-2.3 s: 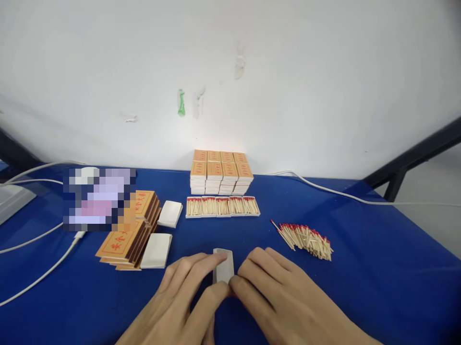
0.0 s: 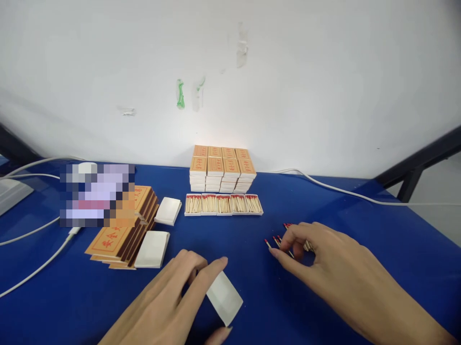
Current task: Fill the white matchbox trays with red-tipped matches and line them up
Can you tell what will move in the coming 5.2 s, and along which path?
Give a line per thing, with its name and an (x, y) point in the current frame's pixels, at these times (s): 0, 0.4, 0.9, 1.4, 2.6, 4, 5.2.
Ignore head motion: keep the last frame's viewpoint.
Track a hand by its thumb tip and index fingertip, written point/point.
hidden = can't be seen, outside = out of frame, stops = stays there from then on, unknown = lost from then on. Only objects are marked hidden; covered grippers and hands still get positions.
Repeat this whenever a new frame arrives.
red-tipped match: (270, 247) (264, 254) (263, 257) (263, 257) hidden hidden hidden
red-tipped match: hidden hidden (276, 244) (266, 252) hidden hidden hidden
left hand: (222, 307)/(225, 264) (226, 313)/(218, 283) (226, 307)/(220, 286) stops
right hand: (274, 242)/(287, 254) (267, 247)/(275, 264) (286, 243)/(288, 253) (265, 247)/(277, 265) (259, 247)/(273, 264) (263, 234)/(273, 247) (258, 240)/(267, 255)

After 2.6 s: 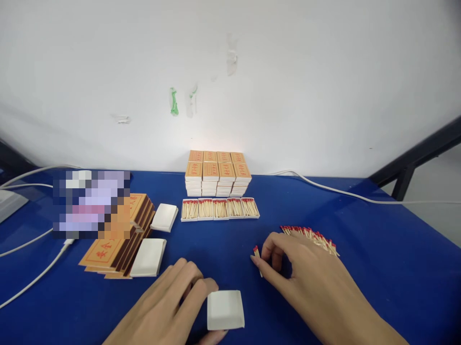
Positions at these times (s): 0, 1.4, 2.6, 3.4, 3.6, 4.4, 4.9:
red-tipped match: hidden hidden hidden (280, 230) (276, 233) (259, 245) (262, 246)
right hand: (257, 251)/(270, 268) (261, 237)/(271, 250) (255, 244)/(264, 259) (281, 228)/(290, 241) (278, 230)/(287, 244) (259, 240)/(271, 254) (260, 230)/(273, 245)

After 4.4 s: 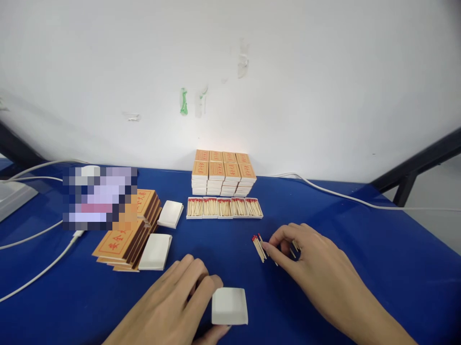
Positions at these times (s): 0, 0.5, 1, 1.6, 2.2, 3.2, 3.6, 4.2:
right hand: (263, 239)/(274, 253) (264, 230)/(276, 245) (278, 227)/(281, 236) (271, 237)/(276, 248) (281, 228)/(287, 237) (276, 233)/(281, 245) (267, 238)/(273, 247) (263, 240)/(268, 251)

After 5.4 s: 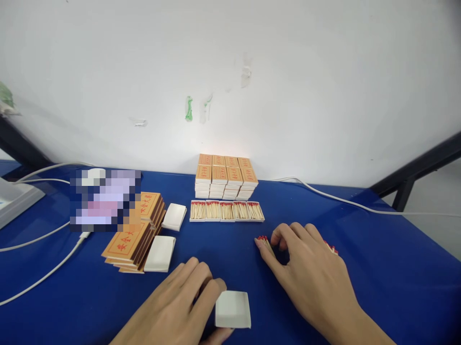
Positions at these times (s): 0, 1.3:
right hand: (259, 237)/(278, 252) (299, 234)/(305, 247)

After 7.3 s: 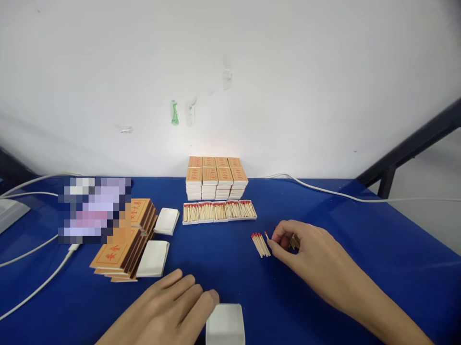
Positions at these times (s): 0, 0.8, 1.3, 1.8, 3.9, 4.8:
right hand: (267, 237)/(276, 252) (283, 236)/(286, 246) (284, 235)/(291, 248) (280, 232)/(292, 247) (280, 235)/(284, 247) (281, 227)/(288, 238)

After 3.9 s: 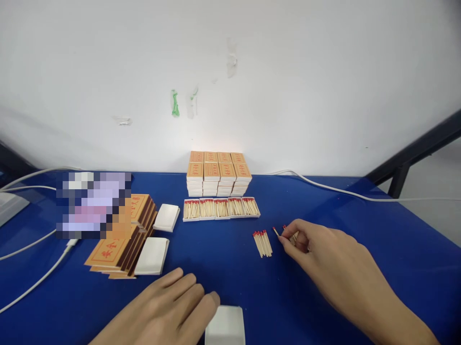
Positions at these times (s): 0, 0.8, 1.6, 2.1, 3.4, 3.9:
red-tipped match: hidden hidden (287, 233) (278, 242) hidden hidden
right hand: (283, 234)/(287, 246) (285, 226)/(292, 237) (288, 231)/(297, 246) (278, 236)/(283, 247) (251, 247)/(262, 263) (255, 246)/(263, 264)

